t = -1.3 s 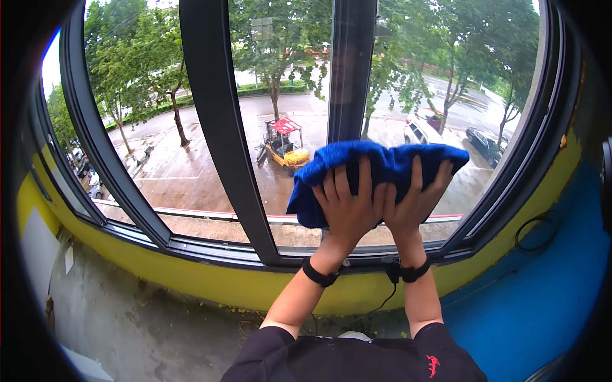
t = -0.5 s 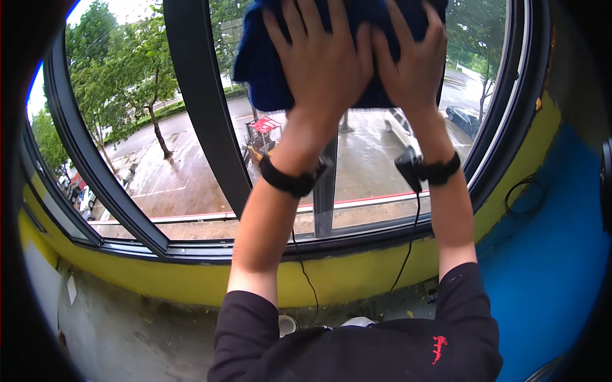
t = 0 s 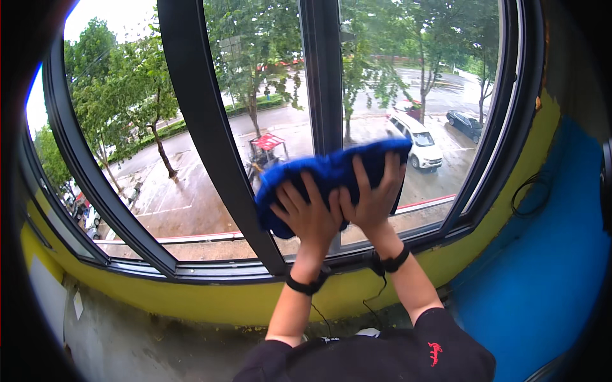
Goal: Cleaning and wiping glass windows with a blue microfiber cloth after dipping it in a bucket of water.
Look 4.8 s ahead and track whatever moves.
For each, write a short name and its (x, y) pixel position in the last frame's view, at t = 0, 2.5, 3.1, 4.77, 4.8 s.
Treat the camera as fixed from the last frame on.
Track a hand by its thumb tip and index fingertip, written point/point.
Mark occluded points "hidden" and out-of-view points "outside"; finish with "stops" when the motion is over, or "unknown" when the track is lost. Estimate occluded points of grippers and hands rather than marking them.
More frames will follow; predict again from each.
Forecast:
blue microfiber cloth: (333, 183) (460, 91) (469, 47) (460, 33) (463, 35)
left hand: (335, 190)/(304, 172) (461, 104)/(458, 67) (380, 37)/(369, 2) unknown
right hand: (341, 187)/(354, 159) (456, 77)/(481, 53) (474, 20)/outside (462, 16)/outside (455, 16)/outside

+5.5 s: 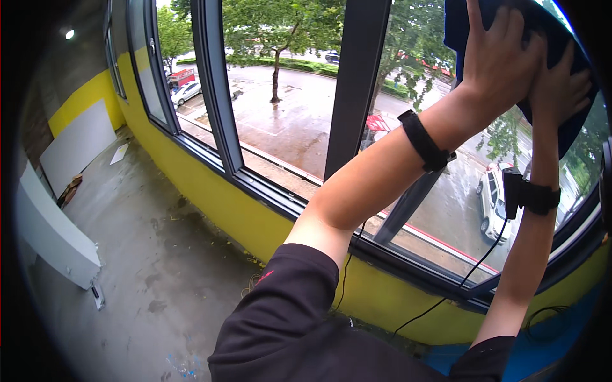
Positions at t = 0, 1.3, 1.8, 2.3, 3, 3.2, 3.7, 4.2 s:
blue microfiber cloth: (524, 62) (414, 184) (537, 156) (455, 240) (417, 211) (392, 233) (474, 182) (405, 211)
left hand: (529, 48)/(532, 32) (413, 183)/(413, 170) (551, 180)/(552, 147) (446, 245)/(449, 226) (408, 219)/(405, 200) (383, 237)/(378, 220) (474, 194)/(481, 170) (399, 218)/(395, 197)

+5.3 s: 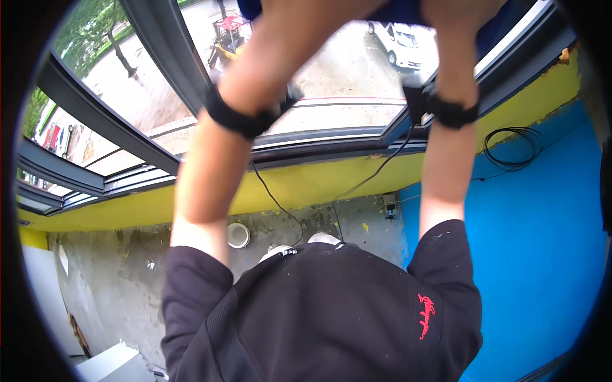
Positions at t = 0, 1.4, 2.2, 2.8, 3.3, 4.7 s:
blue microfiber cloth: hidden (214, 118) (246, 111) (354, 106) (399, 49) hidden

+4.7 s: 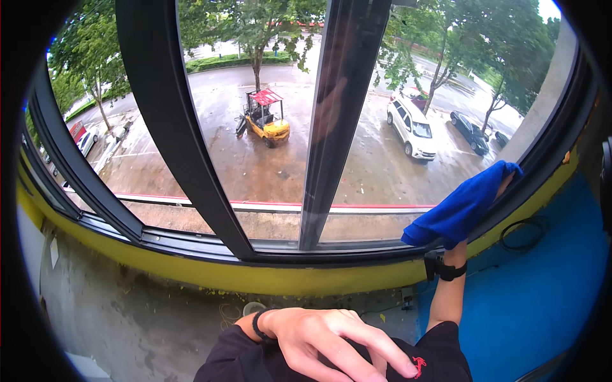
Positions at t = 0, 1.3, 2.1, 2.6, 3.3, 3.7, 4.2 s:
blue microfiber cloth: hidden (348, 189) (320, 203) (311, 216) (326, 209) (331, 237) (339, 184)
left hand: outside (342, 212)/(341, 189) (315, 211)/(309, 195) (310, 221)/(302, 208) (330, 210)/(328, 194) (329, 236)/(327, 222) (347, 192)/(349, 168)

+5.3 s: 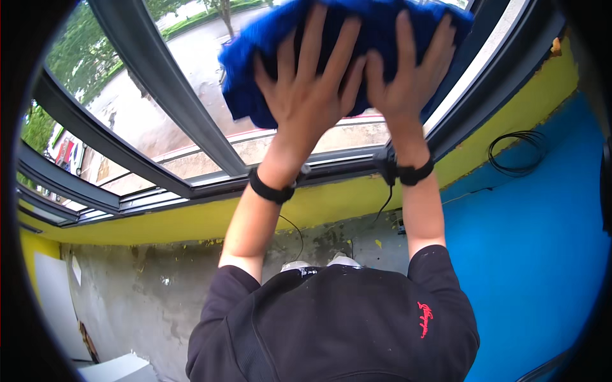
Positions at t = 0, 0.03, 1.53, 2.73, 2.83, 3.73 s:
blue microfiber cloth: (344, 59) (343, 73) (182, 126) (139, 111) (125, 125) (330, 64)
left hand: (360, 59)/(360, 23) (355, 75)/(353, 44) (172, 140)/(144, 124) (134, 122)/(115, 108) (124, 130)/(107, 120) (352, 79)/(356, 43)
right hand: (370, 54)/(399, 20) (362, 70)/(389, 36) (175, 141)/(171, 115) (130, 119)/(119, 90) (121, 128)/(108, 105) (367, 47)/(408, 22)

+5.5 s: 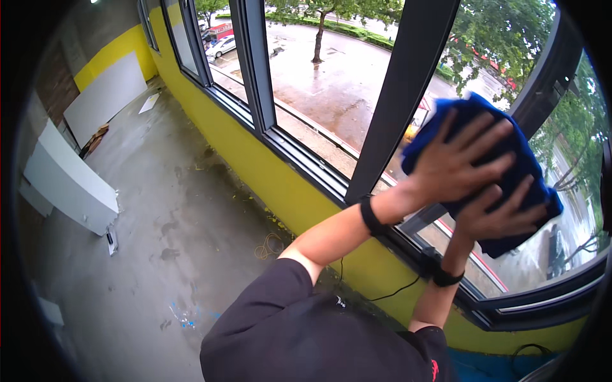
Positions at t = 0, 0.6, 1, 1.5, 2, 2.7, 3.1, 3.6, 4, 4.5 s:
blue microfiber cloth: (483, 170) (446, 160) (517, 249) (484, 231) (383, 134) (530, 255) (491, 260) (401, 106) (488, 173) (461, 264)
left hand: (492, 182)/(505, 164) (464, 158)/(466, 129) (527, 269)/(544, 256) (488, 236)/(505, 227) (360, 114)/(348, 85) (526, 266)/(543, 250) (486, 263)/(499, 254) (369, 93)/(373, 68) (488, 167)/(493, 129) (453, 264)/(463, 262)
right hand: (501, 187)/(532, 177) (444, 175)/(475, 157) (510, 275)/(533, 270) (471, 241)/(506, 245) (346, 140)/(355, 116) (521, 264)/(547, 260) (487, 270)/(510, 269) (367, 116)/(398, 91) (475, 179)/(504, 166) (456, 269)/(475, 265)

